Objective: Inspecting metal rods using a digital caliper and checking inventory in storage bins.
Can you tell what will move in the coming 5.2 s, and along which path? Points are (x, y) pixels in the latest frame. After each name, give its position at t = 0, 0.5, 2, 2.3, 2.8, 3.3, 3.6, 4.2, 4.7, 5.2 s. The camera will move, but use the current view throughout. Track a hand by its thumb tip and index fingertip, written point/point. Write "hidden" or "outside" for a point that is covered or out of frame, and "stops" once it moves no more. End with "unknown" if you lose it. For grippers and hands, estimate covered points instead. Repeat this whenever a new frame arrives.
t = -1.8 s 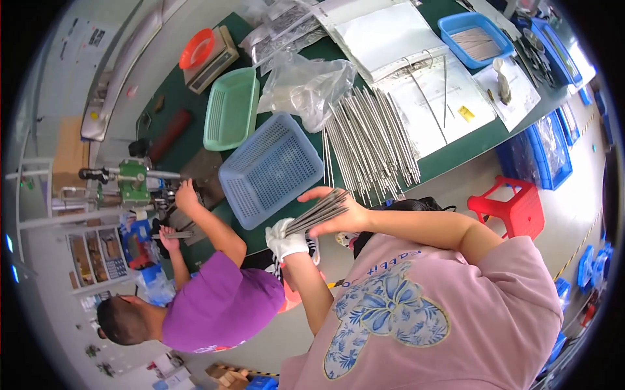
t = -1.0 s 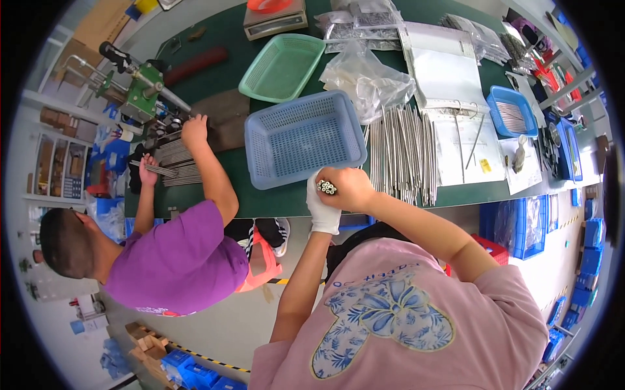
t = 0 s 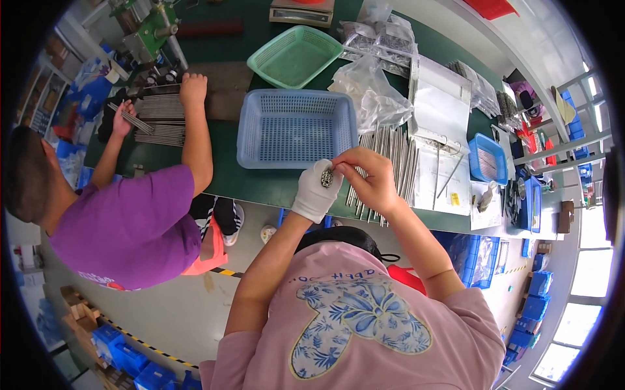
bundle of thin metal rods: (326, 178) (329, 176) (335, 173) (334, 173) (336, 175) (337, 175) (338, 175) (339, 176) (339, 174) (338, 170)
right hand: (342, 166)/(339, 163) (340, 169)/(338, 165) (347, 170)/(345, 166) (348, 164)/(345, 161) (347, 168)/(344, 165) (345, 164)/(342, 161) (345, 165)/(342, 163) (344, 170)/(343, 166) (350, 171)/(347, 169) (354, 171)/(350, 171)

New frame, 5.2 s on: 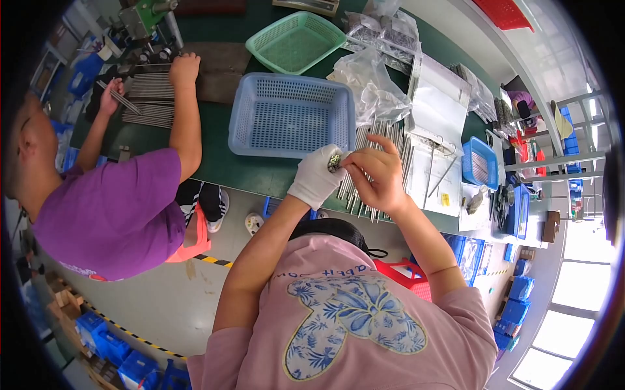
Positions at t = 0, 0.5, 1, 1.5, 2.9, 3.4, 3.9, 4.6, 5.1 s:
bundle of thin metal rods: (334, 162) (334, 161) (335, 162) (337, 163) (312, 173) (313, 170) (312, 173) (337, 162) (326, 164)
thin metal gauge pin: hidden hidden hidden hidden hidden hidden (451, 170) (353, 159) (346, 155)
left hand: (346, 165)/(340, 157) (346, 162)/(339, 156) (346, 163)/(340, 158) (347, 166)/(341, 160) (303, 146)/(297, 160) (304, 138)/(299, 154) (304, 144)/(301, 158) (354, 155)/(343, 159) (337, 149)/(328, 159)
right hand: (353, 165)/(350, 165) (351, 166)/(349, 163) (349, 168)/(346, 166) (349, 167)/(345, 167) (425, 210)/(427, 204) (421, 189)/(420, 190) (452, 176)/(451, 176) (358, 168)/(362, 166) (352, 144)/(349, 142)

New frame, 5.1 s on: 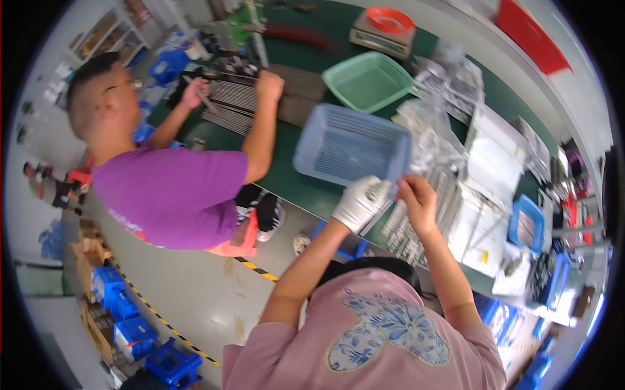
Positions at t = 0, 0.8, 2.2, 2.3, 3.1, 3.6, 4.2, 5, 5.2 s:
thin metal gauge pin: (392, 192) (378, 183) hidden hidden (382, 191) (382, 190) hidden hidden hidden
right hand: (401, 184)/(398, 182) (389, 183)/(388, 178) (393, 189)/(395, 187) (392, 190)/(395, 188) (392, 195)/(393, 193) (392, 193)/(393, 191) (388, 191)/(390, 189) stops

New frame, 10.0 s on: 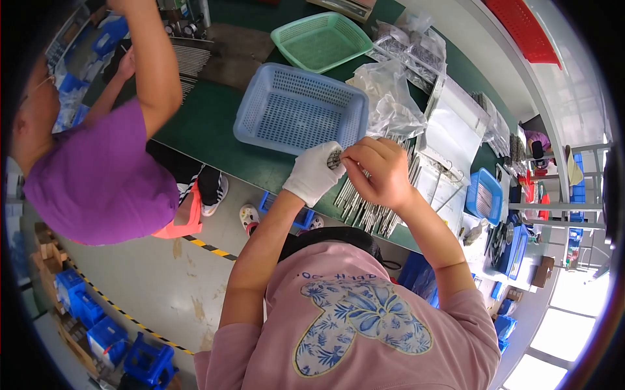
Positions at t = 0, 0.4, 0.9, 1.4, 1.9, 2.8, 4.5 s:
bundle of thin metal rods: (334, 159) (334, 160) (334, 161) (329, 162) (311, 149) (321, 183) hidden
left hand: (345, 164)/(339, 159) (345, 164)/(339, 159) (345, 162)/(340, 159) (339, 160)/(332, 161) (260, 98)/(262, 127) (305, 110)/(286, 136) unknown
right hand: (352, 160)/(353, 158) (350, 162)/(350, 159) (350, 157)/(350, 154) (356, 152)/(355, 149) (435, 205)/(437, 198) (443, 241)/(450, 238) (442, 235)/(452, 233)

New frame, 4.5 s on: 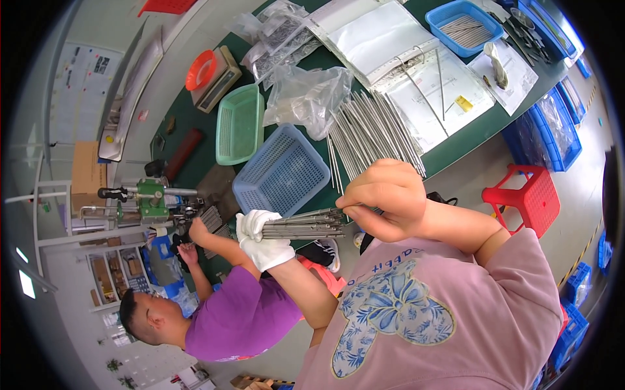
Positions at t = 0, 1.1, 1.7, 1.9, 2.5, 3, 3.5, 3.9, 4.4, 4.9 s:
thin metal gauge pin: (335, 208) (342, 224) (336, 223) (350, 223) (345, 214) (339, 229) (340, 225) (345, 223) (341, 223) (338, 226)
right hand: (356, 204)/(350, 200) (363, 219)/(356, 216) (355, 223)/(349, 219) (362, 216)/(358, 212) (360, 211)/(358, 208) (356, 228)/(352, 224) (363, 219)/(354, 215) (365, 218)/(357, 214) (359, 216)/(353, 213) (357, 226)/(353, 222)

